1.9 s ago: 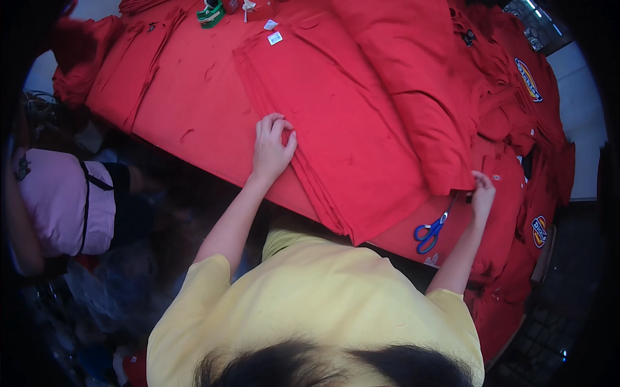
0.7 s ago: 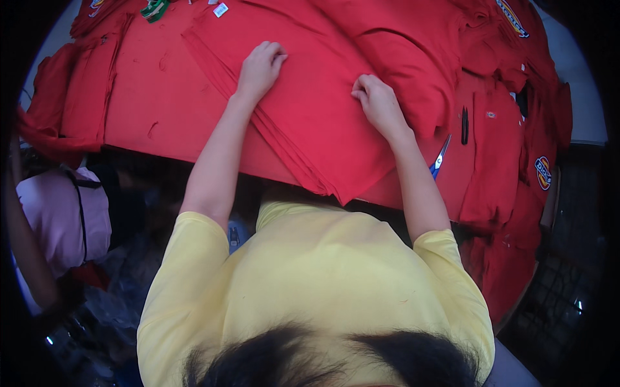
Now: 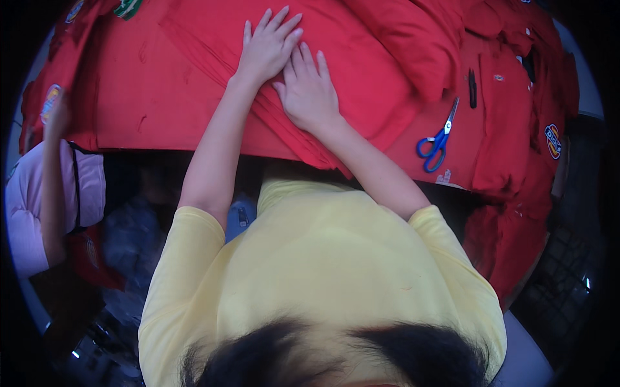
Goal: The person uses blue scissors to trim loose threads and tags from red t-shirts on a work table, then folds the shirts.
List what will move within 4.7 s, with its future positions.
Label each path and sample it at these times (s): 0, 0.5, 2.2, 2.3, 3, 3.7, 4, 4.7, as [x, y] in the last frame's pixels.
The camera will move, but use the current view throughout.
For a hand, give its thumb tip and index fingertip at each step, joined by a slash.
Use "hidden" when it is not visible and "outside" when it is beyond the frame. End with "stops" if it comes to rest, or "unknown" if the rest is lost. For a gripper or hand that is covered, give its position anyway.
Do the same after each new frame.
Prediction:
right hand: [285, 85]/[297, 54] [342, 166]/[376, 142] [464, 123]/[468, 118] [454, 130]/[461, 125] [415, 144]/[432, 136] [413, 142]/[431, 133] [404, 149]/[408, 135] [359, 177]/[359, 172]

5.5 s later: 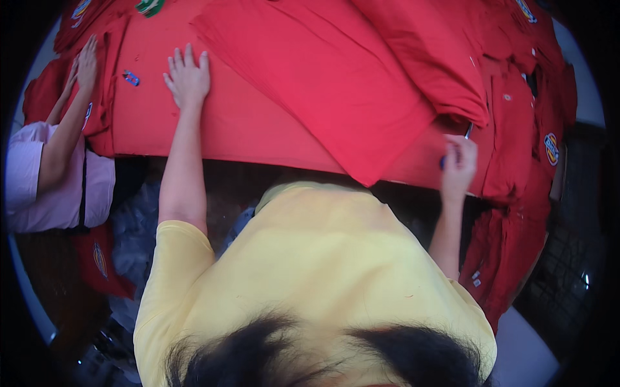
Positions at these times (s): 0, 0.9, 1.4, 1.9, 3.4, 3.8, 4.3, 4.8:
stack of red t-shirts: [339, 73] [346, 66] [344, 77] [342, 70] [351, 49] [356, 40] [402, 30] [395, 11]
right hand: [450, 146]/[449, 139] [389, 181]/[389, 176] [378, 197]/[381, 179] [522, 128]/[526, 130] [377, 183]/[383, 177] [380, 154]/[382, 148] [501, 100]/[499, 94] [437, 35]/[456, 32]

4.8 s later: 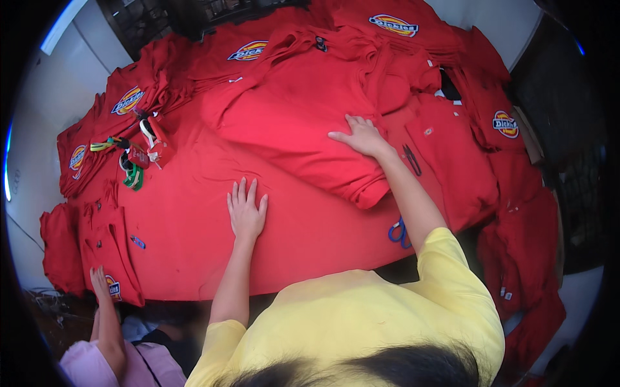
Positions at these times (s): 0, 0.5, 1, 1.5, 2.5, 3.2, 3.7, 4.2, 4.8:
blue-handled scissors: [399, 231] [399, 231] [399, 231] [399, 231] [399, 231] [408, 215] [426, 170] [418, 181] [418, 181]
stack of red t-shirts: [305, 126] [296, 130] [287, 165] [283, 166] [290, 155] [295, 158] [297, 157] [289, 156] [283, 159]
left hand: [265, 197]/[253, 181] [264, 196]/[251, 182] [186, 180]/[201, 174] [195, 202]/[175, 209] [215, 187]/[202, 183] [215, 191]/[201, 188] [217, 189]/[202, 186] [339, 179]/[309, 145] [359, 172]/[314, 145]
right hand: [331, 136]/[350, 115] [315, 144]/[317, 119] [321, 162]/[329, 141] [322, 177]/[303, 167] [326, 227]/[321, 202] [401, 217]/[408, 200] [387, 143]/[395, 134] [346, 137]/[342, 133] [317, 126]/[328, 123]

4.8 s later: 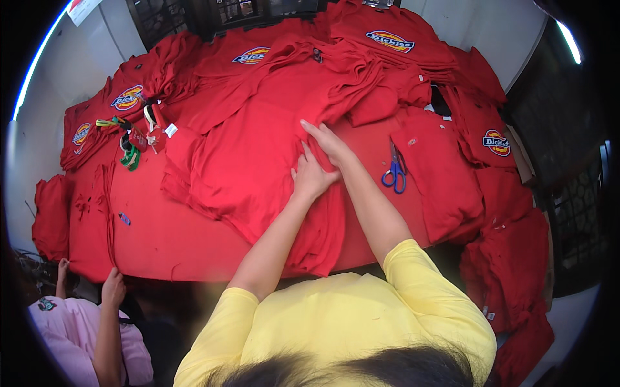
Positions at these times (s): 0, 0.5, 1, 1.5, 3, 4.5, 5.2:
black thread snips: [393, 151] [393, 151] [393, 151] [393, 151] [393, 151] hidden [389, 134]
stack of red t-shirts: [271, 155] [287, 159] [212, 216] [262, 240] [254, 189] [265, 190] [262, 190]
left hand: [341, 173]/[301, 143] [278, 186]/[278, 153] [115, 304]/[94, 261] [194, 275]/[190, 260] [194, 118]/[189, 121] [210, 123]/[210, 116] [231, 146]/[230, 138]
right hand: [305, 125]/[318, 126] [323, 144]/[318, 138] [305, 118]/[305, 97] [282, 166]/[287, 146] [304, 89]/[315, 92] [390, 127]/[399, 128] [394, 140]/[406, 140]

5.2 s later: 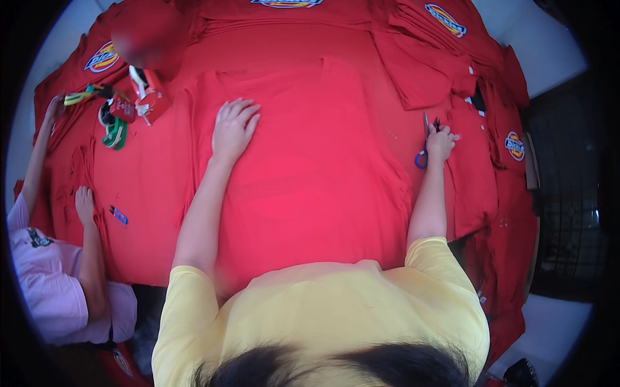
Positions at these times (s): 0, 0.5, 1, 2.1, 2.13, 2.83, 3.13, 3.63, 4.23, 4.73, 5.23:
black thread snips: [437, 126] [357, 84] [304, 73] [291, 80] [290, 80] [310, 69] [303, 67] [298, 70] [287, 85] [297, 73] [282, 81]
stack of red t-shirts: [295, 174] [295, 168] [291, 167] [287, 169] [286, 169] [280, 172] [287, 167] stops
left hand: [255, 117]/[253, 106] [287, 83]/[286, 74] [282, 72]/[281, 75] [283, 71]/[279, 75] [282, 71]/[279, 74] [271, 95]/[265, 86] [280, 81]/[277, 75] [280, 81]/[277, 79] [273, 73]/[269, 76] [280, 78]/[274, 78] [274, 71]/[268, 74]
right hand: [431, 125]/[442, 127] [360, 80]/[352, 69] [300, 77]/[303, 72] [290, 86]/[295, 81] [290, 86]/[295, 81] [309, 67]/[309, 64] [301, 73]/[305, 67] [298, 73]/[300, 71] [289, 90]/[293, 82] [295, 77]/[299, 74] [285, 87]/[289, 79]

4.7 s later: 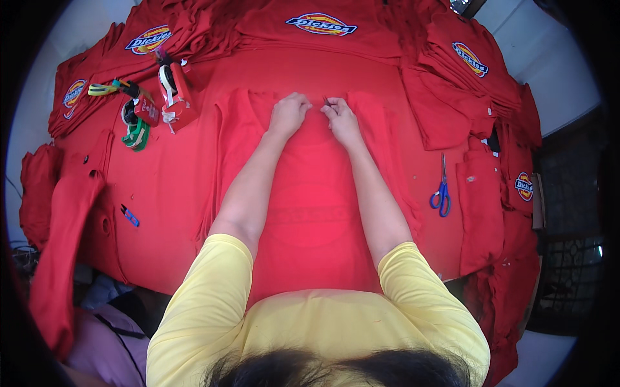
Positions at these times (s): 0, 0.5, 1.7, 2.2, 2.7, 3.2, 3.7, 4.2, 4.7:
black thread snips: [328, 104] [313, 110] [260, 98] [273, 114] [283, 107] [246, 73] [251, 83] [334, 115] [344, 114]
stack of red t-shirts: [306, 193] [305, 197] [291, 195] [292, 203] [280, 208] [277, 224] [271, 223] [285, 219] [298, 236]
left hand: [310, 106]/[304, 104] [304, 98]/[298, 100] [242, 89]/[243, 90] [264, 102]/[264, 105] [199, 192]/[197, 206] [210, 243]/[200, 237] [188, 244]/[188, 236] [252, 283]/[253, 278] [255, 293]/[252, 290]
right hand: [324, 107]/[329, 103] [314, 116]/[319, 107] [256, 104]/[264, 99] [274, 116]/[278, 115] [264, 115]/[265, 95] [236, 84]/[243, 84] [238, 91]/[248, 89] [325, 123]/[321, 116] [328, 122]/[333, 119]

